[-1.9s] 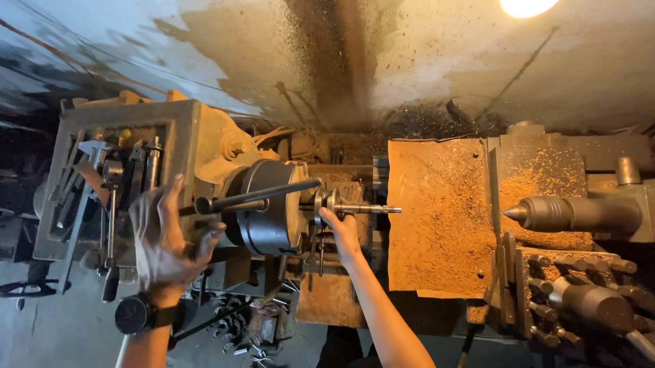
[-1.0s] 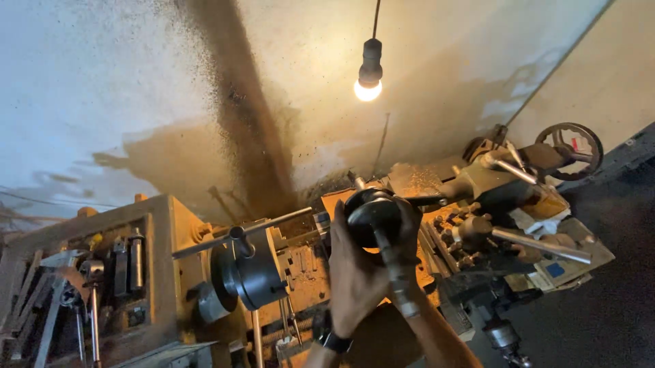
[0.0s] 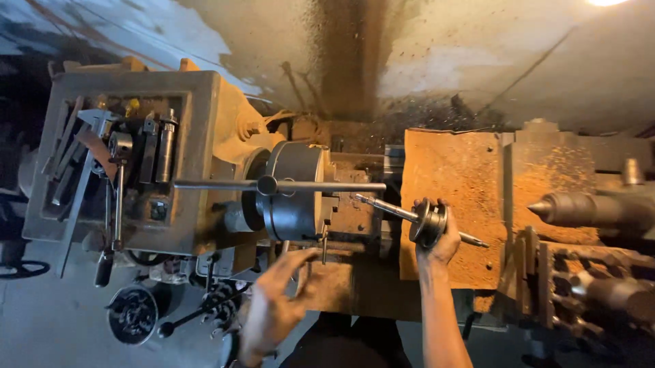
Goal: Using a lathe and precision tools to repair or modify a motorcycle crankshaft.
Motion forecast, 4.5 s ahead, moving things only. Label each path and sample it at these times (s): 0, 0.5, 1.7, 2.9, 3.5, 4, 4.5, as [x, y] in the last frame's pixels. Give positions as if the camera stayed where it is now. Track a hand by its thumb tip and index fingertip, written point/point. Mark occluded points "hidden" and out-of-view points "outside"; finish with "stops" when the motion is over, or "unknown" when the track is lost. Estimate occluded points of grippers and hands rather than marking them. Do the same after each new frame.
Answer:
steel motorcycle crankshaft: [429, 223] [396, 208] [357, 203] [354, 187] stops
T-handle chuck key: [267, 186] [267, 186] [271, 206] [224, 190] [222, 178] [283, 175] [267, 164]
left hand: [317, 285]/[318, 250] [275, 269]/[272, 251] [383, 254]/[370, 213] [270, 180]/[254, 177] [261, 153]/[252, 145] [112, 211]/[99, 201] [104, 234]/[87, 232]
right hand: [451, 209]/[439, 200] [413, 187]/[401, 179] [368, 193]/[360, 186] [357, 147]/[363, 127] [311, 166]/[351, 150] [384, 149]/[383, 144] unknown

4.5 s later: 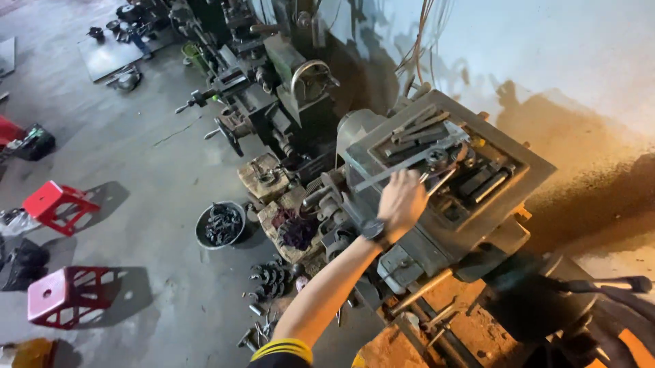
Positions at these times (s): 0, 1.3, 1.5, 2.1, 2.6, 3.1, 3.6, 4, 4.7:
left hand: [419, 194]/[413, 184] outside outside outside outside outside outside outside outside

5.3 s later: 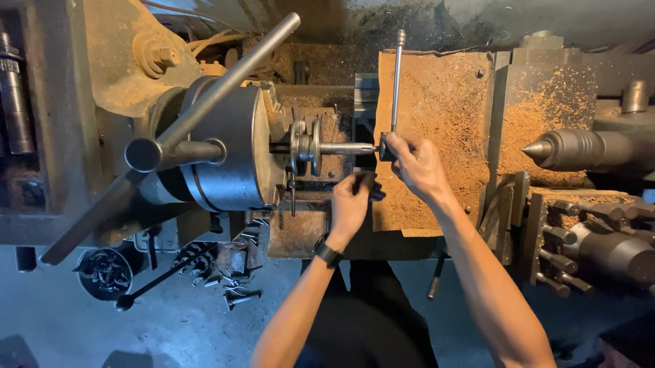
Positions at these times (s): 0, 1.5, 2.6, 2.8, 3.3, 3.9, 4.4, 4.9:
T-handle chuck key: [145, 155] [145, 155] [145, 155] [145, 155] [145, 155] [175, 167] [176, 176] [169, 176]
round die holder with knurled steel handle: [395, 102] [390, 146] [402, 169] [404, 158] [376, 145] [393, 231] [394, 141] [397, 187]
left hand: [370, 176]/[376, 176] [386, 132]/[392, 120] [403, 170]/[415, 186] [386, 159]/[409, 166] [192, 209]/[83, 184] [181, 198]/[142, 202] [175, 167]/[152, 193] [171, 181]/[145, 203]
right hand: [390, 136]/[393, 160] [388, 163]/[391, 125] [392, 132]/[394, 163] [422, 142]/[415, 146] [378, 115]/[386, 126] [398, 257]/[418, 224] [384, 85]/[386, 65] [445, 202]/[424, 146]

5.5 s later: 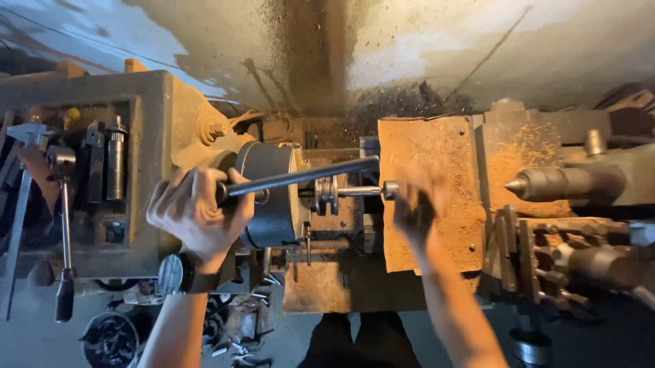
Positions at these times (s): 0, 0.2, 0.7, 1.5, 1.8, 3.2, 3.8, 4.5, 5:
T-handle chuck key: [220, 192] [217, 193] [215, 183] [219, 182] [215, 185] [220, 183] [211, 191] [239, 187] [239, 187]
round die holder with knurled steel handle: [397, 192] [396, 162] [396, 213] [395, 217] [390, 154] [401, 174] [388, 208] [393, 208] [392, 215]
left hand: [234, 168]/[217, 187] [236, 169]/[220, 188] [230, 166]/[216, 183] [235, 165]/[219, 180] [230, 161]/[217, 179] [231, 160]/[217, 181] [225, 166]/[212, 190] [248, 214]/[186, 161] [367, 294]/[368, 291]
right hand: [394, 171]/[400, 163] [379, 107]/[390, 87] [399, 229]/[403, 219] [395, 246]/[398, 233] [370, 86]/[374, 71] [411, 153]/[402, 143] [392, 213]/[382, 209] [433, 216]/[402, 208] [434, 223]/[407, 212]

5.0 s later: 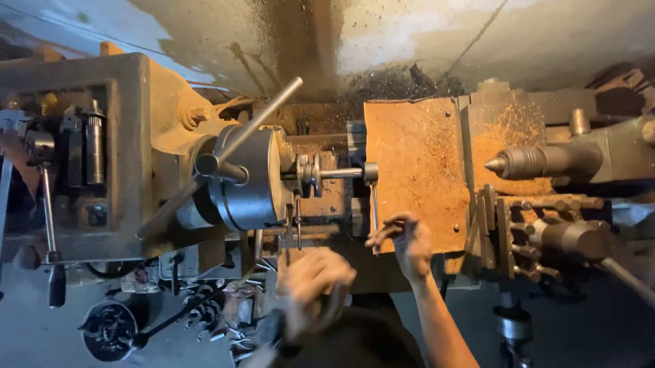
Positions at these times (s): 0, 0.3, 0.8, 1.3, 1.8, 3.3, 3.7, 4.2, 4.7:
round die holder with knurled steel handle: [374, 204] [374, 149] [387, 146] [376, 139] [371, 151] [377, 194] [377, 144] [378, 197] [398, 161]
left hand: [344, 273]/[346, 270] [355, 203]/[369, 200] [373, 206]/[372, 198] [370, 186]/[369, 177] [366, 189]/[370, 183] [381, 193]/[388, 188] [374, 189]/[369, 173] [383, 205]/[388, 202] [376, 214]/[370, 197]
right hand: [413, 211]/[388, 202] [403, 135]/[381, 128] [419, 117]/[394, 107] [402, 119]/[386, 112] [411, 123]/[385, 122] [391, 152]/[383, 163] [377, 188]/[373, 175] [401, 171]/[392, 174] [395, 206]/[391, 189]

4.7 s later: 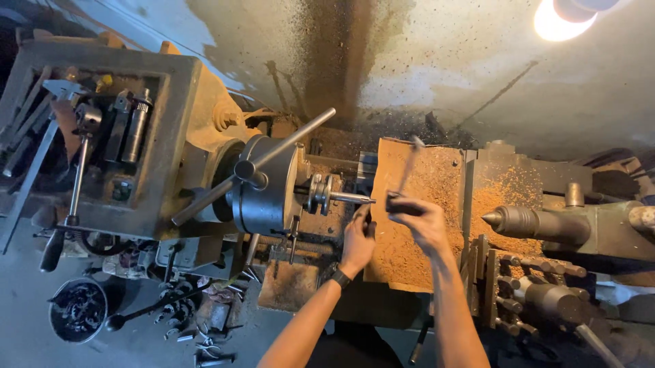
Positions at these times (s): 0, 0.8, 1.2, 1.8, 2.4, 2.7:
round die holder with knurled steel handle: [405, 176] [51, 341] hidden hidden hidden hidden
round die holder with plain steel handle: [81, 164] [81, 164] [69, 157] outside hidden hidden
right hand: [394, 218]/[392, 202] [72, 266]/[73, 277] outside outside unknown

